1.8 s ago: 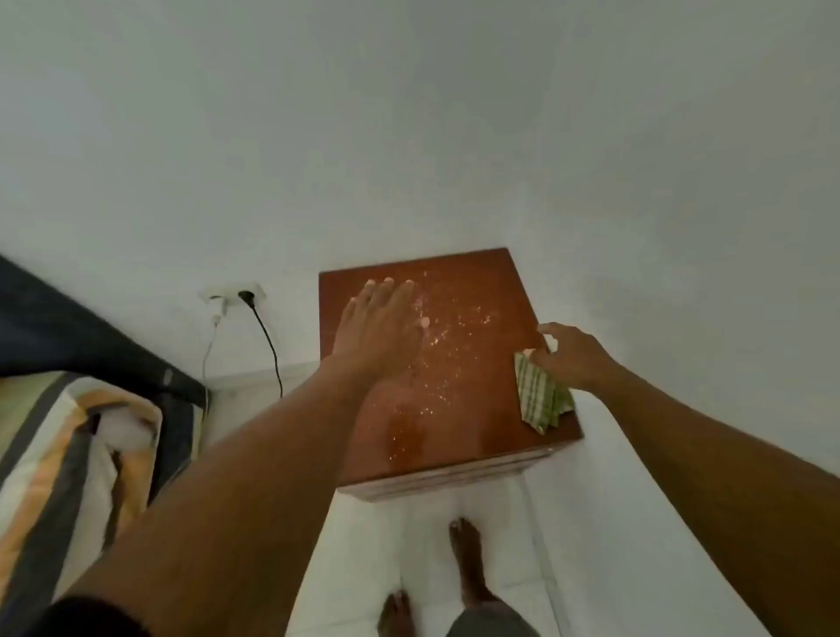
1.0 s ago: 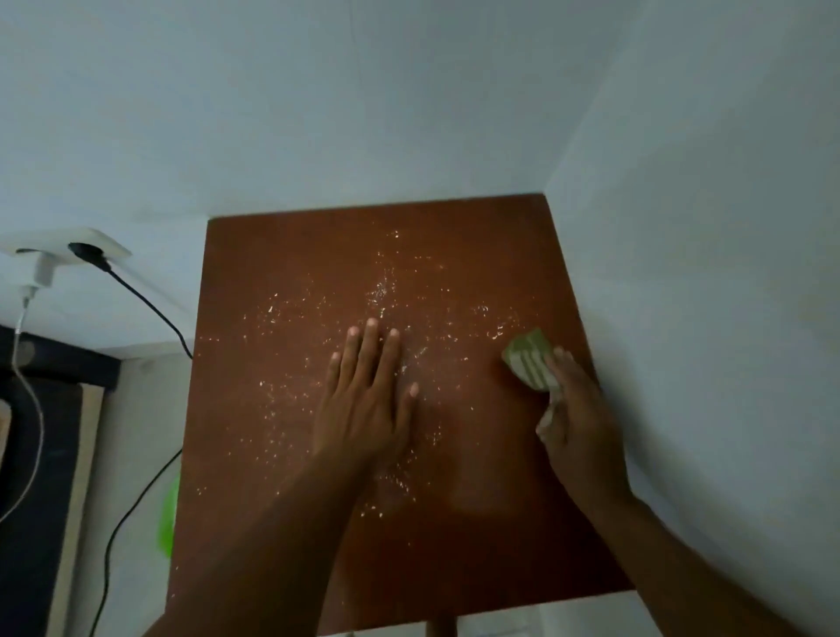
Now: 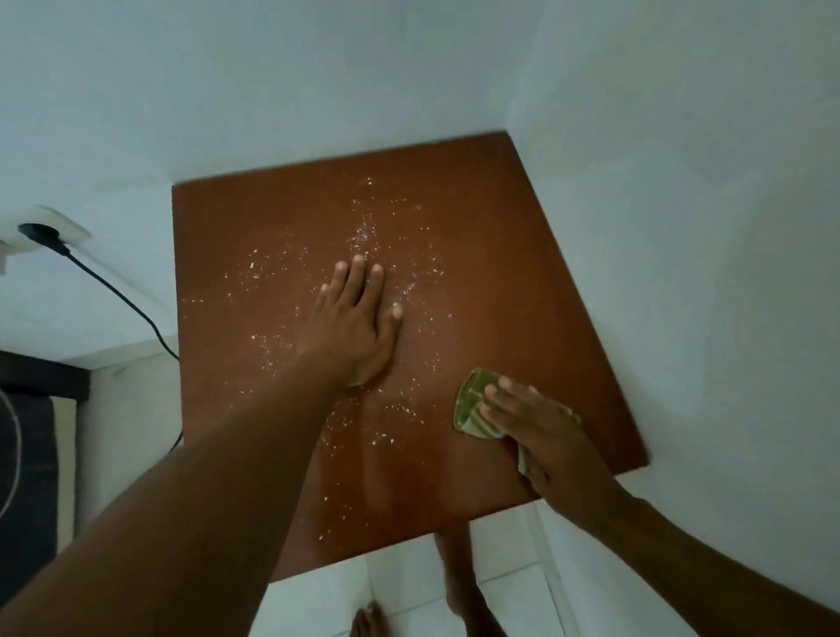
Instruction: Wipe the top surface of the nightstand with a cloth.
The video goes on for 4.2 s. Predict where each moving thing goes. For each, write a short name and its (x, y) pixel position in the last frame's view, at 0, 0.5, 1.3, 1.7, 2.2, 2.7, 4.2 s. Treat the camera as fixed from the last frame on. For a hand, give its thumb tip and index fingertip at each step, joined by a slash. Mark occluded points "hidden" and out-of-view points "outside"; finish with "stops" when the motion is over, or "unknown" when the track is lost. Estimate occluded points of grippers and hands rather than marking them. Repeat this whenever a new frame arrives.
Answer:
green checked cloth: (488, 410) (478, 288) (404, 269) (409, 522) (392, 214) (352, 203) (313, 248)
left hand: (398, 304)/(374, 262) (383, 366)/(359, 310) (385, 368)/(357, 308) (378, 365)/(358, 310) (327, 354)/(299, 300) (324, 356)/(296, 301) (294, 370)/(275, 315)
right hand: (518, 433)/(489, 399) (508, 328)/(489, 273) (409, 273)/(409, 230) (438, 556)/(414, 523) (413, 226)/(387, 187) (351, 190)/(345, 161) (321, 240)/(307, 208)

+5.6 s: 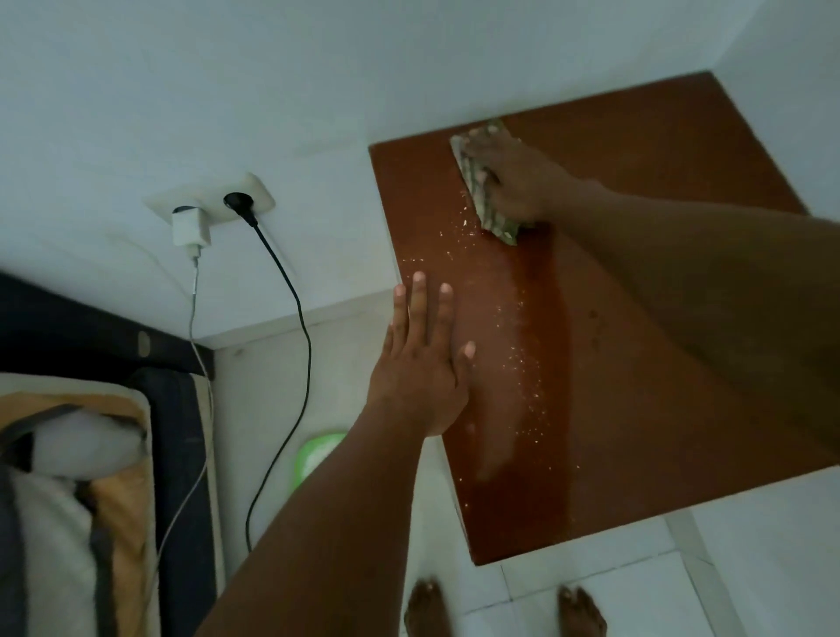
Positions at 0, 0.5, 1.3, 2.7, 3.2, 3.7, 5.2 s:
green checked cloth: (482, 187) (534, 381) (542, 235) (529, 563) (403, 178) (410, 256) (557, 463)
left hand: (468, 340)/(440, 282) (468, 340)/(442, 285) (431, 304)/(403, 247) (384, 288)/(388, 237) (372, 272)/(393, 200) (368, 302)/(385, 233) (494, 448)/(472, 383)
right hand: (490, 180)/(469, 146) (548, 400)/(514, 357) (559, 217)/(526, 195) (535, 569)/(515, 558) (408, 174)/(400, 147) (418, 260)/(406, 225) (579, 493)/(546, 436)

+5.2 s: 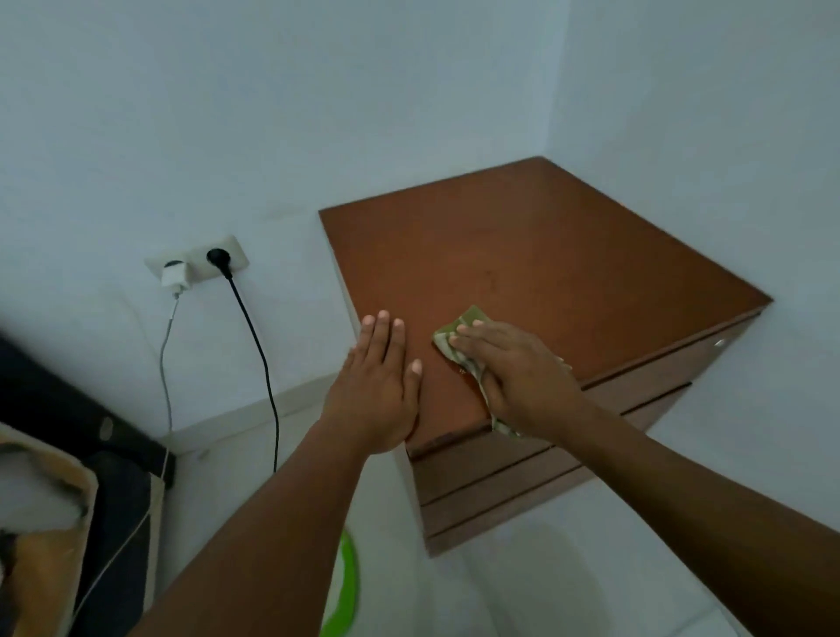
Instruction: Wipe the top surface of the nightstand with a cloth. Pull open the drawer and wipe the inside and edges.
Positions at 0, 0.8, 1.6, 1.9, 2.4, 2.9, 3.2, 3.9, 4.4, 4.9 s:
green checked cloth: (467, 355) (537, 382) (570, 371) (518, 331) (562, 484) (583, 306) (504, 381) (452, 370) (572, 431) (530, 398)
left hand: (416, 357)/(395, 317) (449, 388)/(444, 352) (446, 386)/(442, 350) (447, 388)/(440, 349) (442, 385)/(436, 346) (442, 385)/(431, 338) (432, 384)/(411, 333) (425, 384)/(405, 331) (436, 389)/(423, 332) (457, 479)/(468, 425)
right hand: (486, 367)/(458, 342) (544, 412)/(532, 381) (589, 354)/(565, 327) (533, 321)/(514, 299) (579, 475)/(547, 455) (593, 308)/(588, 286) (518, 371)/(488, 357) (454, 354)/(424, 345) (617, 419)/(588, 395) (557, 412)/(541, 377)

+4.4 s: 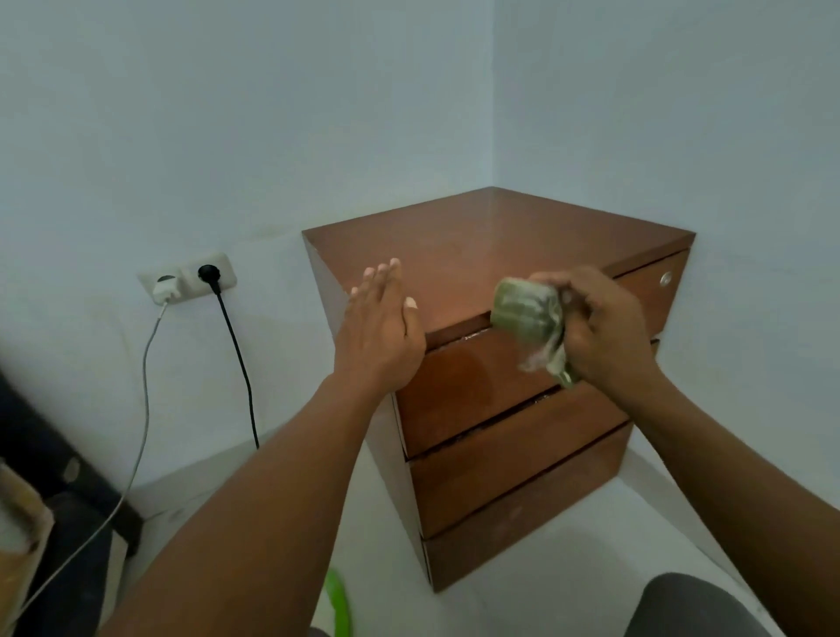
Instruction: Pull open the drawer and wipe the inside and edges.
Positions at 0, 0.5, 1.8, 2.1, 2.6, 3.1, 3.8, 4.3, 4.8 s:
green checked cloth: (535, 322) (496, 308) (503, 311) (510, 311) (447, 359) (457, 359) (643, 281) (685, 255) (623, 272)
wooden drawer with a lock: (545, 355) (545, 355) (586, 372) (599, 381) (597, 361) (597, 361) (597, 361) (597, 361) (572, 357)
left hand: (407, 300)/(393, 262) (436, 384)/(441, 332) (507, 400)/(467, 345) (512, 395)/(478, 338) (405, 357)/(393, 310) (411, 357)/(393, 303) (567, 308)/(558, 262) stops
right hand: (570, 297)/(542, 282) (520, 311)/(503, 289) (506, 293)/(494, 281) (503, 290)/(499, 295) (447, 358)/(425, 356) (467, 370)/(442, 354) (669, 274)/(645, 273) (719, 253)/(696, 242) (628, 304)/(629, 272)

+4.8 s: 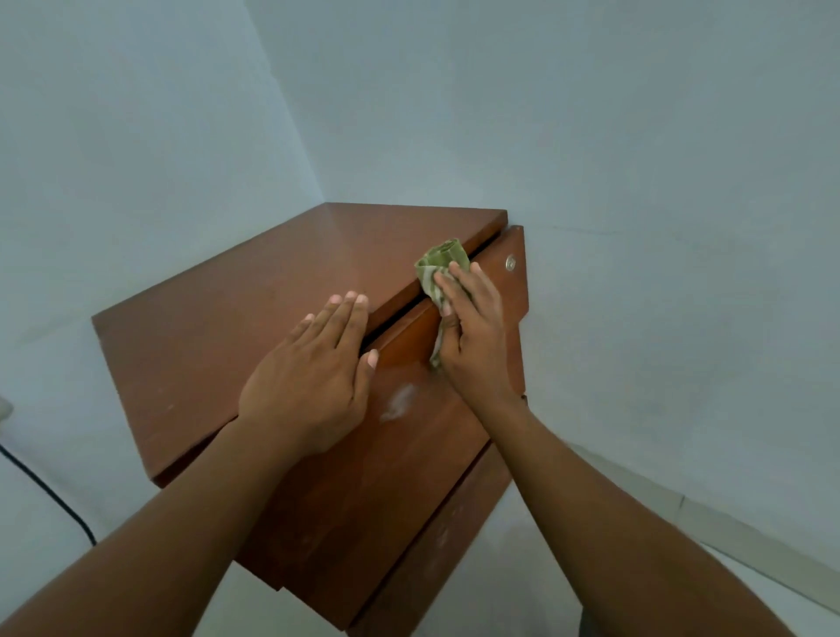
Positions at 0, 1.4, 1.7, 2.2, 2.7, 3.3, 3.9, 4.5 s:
green checked cloth: (440, 276) (490, 284) (454, 318) (325, 374) (331, 321) (380, 384) (381, 266) (323, 441)
wooden drawer with a lock: (413, 384) (389, 371) stops
left hand: (377, 345)/(362, 287) (319, 365)/(328, 306) (314, 356)/(316, 304) (232, 437)/(255, 371) (236, 441)/(251, 368) (240, 441)/(249, 366) (241, 426)/(215, 351) (243, 428)/(208, 351)
right hand: (455, 307)/(445, 274) (489, 290)/(511, 274) (477, 315)/(477, 310) (306, 415)/(332, 366) (353, 343)/(333, 305) (401, 391)/(402, 356) (399, 263)/(382, 227) (339, 421)/(297, 421)

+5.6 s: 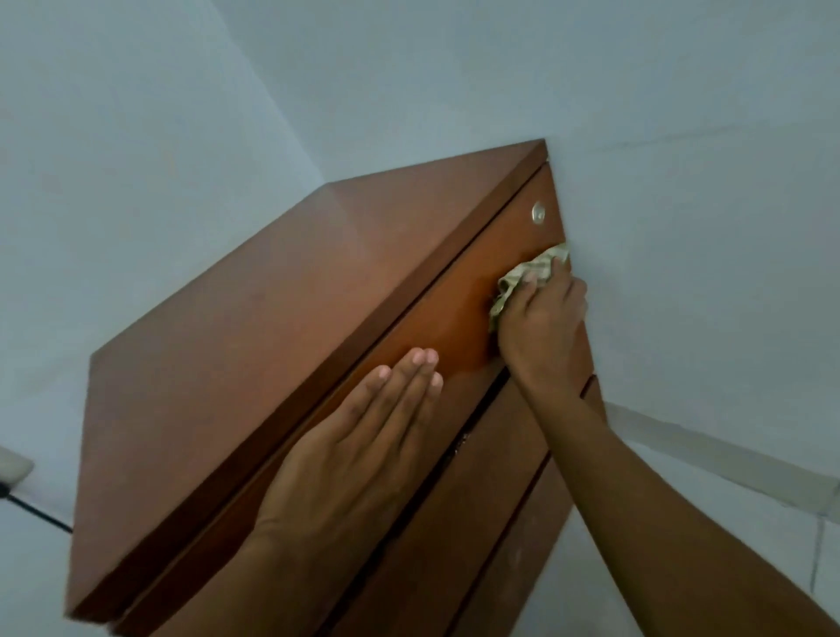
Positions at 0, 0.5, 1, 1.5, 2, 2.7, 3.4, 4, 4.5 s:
green checked cloth: (526, 278) (436, 503) (396, 431) (533, 336) (456, 382) (429, 410) (467, 424) outside (533, 414)
plain wooden drawer: (472, 499) (472, 499) (472, 499) (472, 499) (472, 499) (474, 561) outside outside outside
left hand: (408, 451)/(432, 368) (341, 498)/(362, 406) (286, 577)/(311, 479) (366, 557)/(389, 471) (442, 636)/(408, 545) (453, 610)/(385, 524) outside/(401, 533) (341, 609)/(302, 532) (406, 535)/(378, 451)
right hand: (540, 277)/(551, 267) (463, 485)/(478, 437) (388, 423)/(440, 366) (564, 336)/(559, 319) (475, 380)/(473, 336) (430, 409)/(443, 352) (489, 408)/(473, 362) outside (551, 408)/(533, 401)

